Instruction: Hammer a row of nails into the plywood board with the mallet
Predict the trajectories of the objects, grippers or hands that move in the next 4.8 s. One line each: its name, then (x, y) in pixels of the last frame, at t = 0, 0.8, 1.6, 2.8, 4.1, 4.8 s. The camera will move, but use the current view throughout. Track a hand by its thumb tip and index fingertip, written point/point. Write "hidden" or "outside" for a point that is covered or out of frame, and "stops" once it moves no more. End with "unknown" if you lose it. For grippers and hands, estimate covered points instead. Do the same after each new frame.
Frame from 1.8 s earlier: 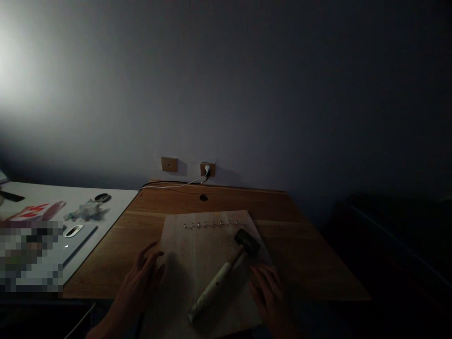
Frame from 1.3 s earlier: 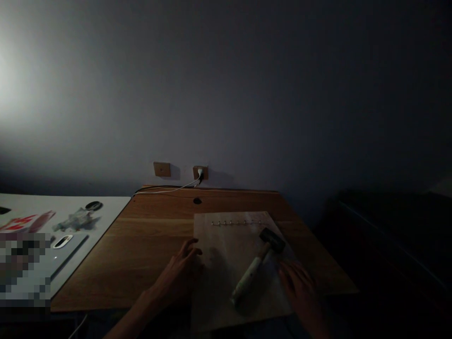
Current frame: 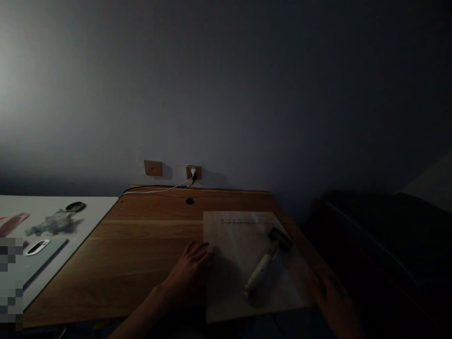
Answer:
plywood board: (251, 260) (198, 266) stops
bunch of small metal nails: (244, 221) (244, 221) (244, 221) (244, 221) (193, 224) (191, 223)
left hand: (208, 266)/(217, 260) (169, 231)/(173, 224) (169, 228)/(176, 225) (173, 218)/(172, 219) unknown
right hand: (318, 287)/(308, 276) (245, 240)/(242, 240) (220, 221)/(221, 218) (213, 217)/(215, 213) (202, 215)/(204, 211) (195, 224)/(197, 219)

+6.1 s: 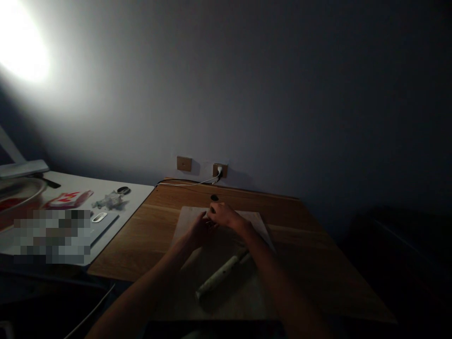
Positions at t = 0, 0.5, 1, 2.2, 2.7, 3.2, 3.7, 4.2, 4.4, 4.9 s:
plywood board: (220, 257) (220, 257) (220, 257) (221, 258) (182, 244) (171, 242) (218, 261) (222, 262) stops
black-headed mallet with pale handle: (233, 261) (233, 261) (233, 261) (233, 261) (233, 261) (233, 261) (233, 261) (233, 261) (236, 268) (269, 282)
bunch of small metal nails: (210, 218) (209, 218) hidden (166, 232) (166, 232) (166, 232) (166, 232) (166, 232) (166, 232) hidden
right hand: (206, 215)/(209, 214) (206, 217)/(199, 215) (211, 211)/(206, 207) (280, 271)/(276, 267) (228, 266)/(224, 261) (216, 264)/(213, 254) (277, 266)/(273, 262) (253, 267)/(251, 256) (237, 264)/(234, 260) (261, 265)/(265, 254)

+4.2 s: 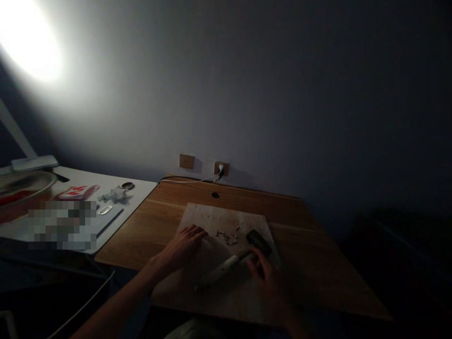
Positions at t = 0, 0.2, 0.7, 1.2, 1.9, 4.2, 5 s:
black-headed mallet with pale handle: (234, 260) (235, 260) (267, 273) (272, 272) (272, 270) hidden (270, 256)
left hand: (198, 243)/(208, 238) (212, 240)/(221, 237) (226, 226)/(226, 224) (235, 226)/(237, 229) (240, 239)/(243, 239) (249, 225)/(255, 218) (234, 242)/(234, 241)
right hand: (251, 260)/(249, 250) (236, 257)/(233, 253) (259, 258)/(263, 248) (264, 254)/(273, 242) (264, 253)/(273, 244) unknown

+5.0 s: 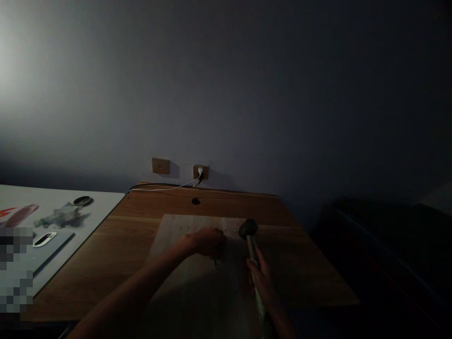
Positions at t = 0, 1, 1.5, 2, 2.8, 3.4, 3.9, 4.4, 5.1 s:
black-headed mallet with pale handle: (255, 266) (255, 264) (244, 260) (246, 265) (249, 273) (249, 273) (247, 271) (238, 259) (239, 260)
left hand: (217, 255)/(217, 253) (221, 229)/(227, 230) (222, 230)/(228, 219) (218, 239)/(222, 236) (214, 229)/(219, 229) (214, 230)/(217, 231) (214, 228)/(217, 230) (216, 229)/(220, 222) (214, 230)/(218, 223)
right hand: (247, 255)/(252, 244) (249, 255)/(250, 242) (234, 253)/(236, 237) unknown

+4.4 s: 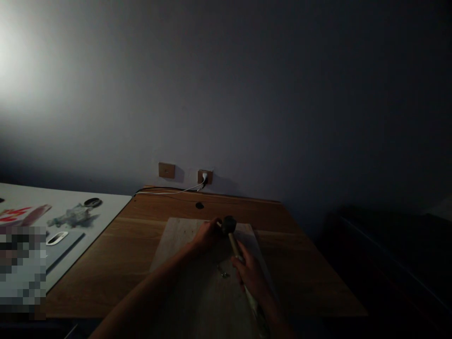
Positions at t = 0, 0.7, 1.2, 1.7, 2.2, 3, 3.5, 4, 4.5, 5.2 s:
black-headed mallet with pale handle: (242, 264) (243, 264) (244, 268) (245, 271) (245, 275) (234, 261) (244, 268) (245, 271) stops
left hand: (219, 233)/(224, 226) (218, 234)/(222, 227) (212, 263)/(219, 266) (209, 232)/(215, 234) (211, 232)/(216, 233) (210, 233)/(216, 225) (215, 246)/(214, 245) (209, 247)/(213, 250) (199, 231)/(202, 237) (200, 231)/(207, 230)

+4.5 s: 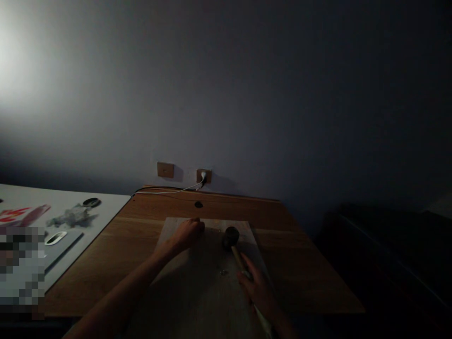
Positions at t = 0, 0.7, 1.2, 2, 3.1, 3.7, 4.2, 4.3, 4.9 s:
black-headed mallet with pale handle: (244, 271) (245, 272) (237, 263) (232, 260) (239, 269) (238, 268) (218, 255) (217, 256) (229, 261)
left hand: (198, 230)/(201, 235) (199, 230)/(206, 229) (199, 231)/(204, 230) (198, 233)/(203, 225) (189, 230)/(195, 230) (192, 232)/(198, 231) (193, 231)/(200, 222) (193, 231)/(200, 220) (198, 238)/(202, 233)
right hand: (237, 270)/(238, 253) (238, 271)/(238, 254) (227, 260)/(228, 244) (222, 256)/(222, 239) (232, 270)/(234, 252) (230, 269)/(232, 251) (208, 250)/(209, 233) (206, 251)/(208, 234) (220, 259)/(221, 242)

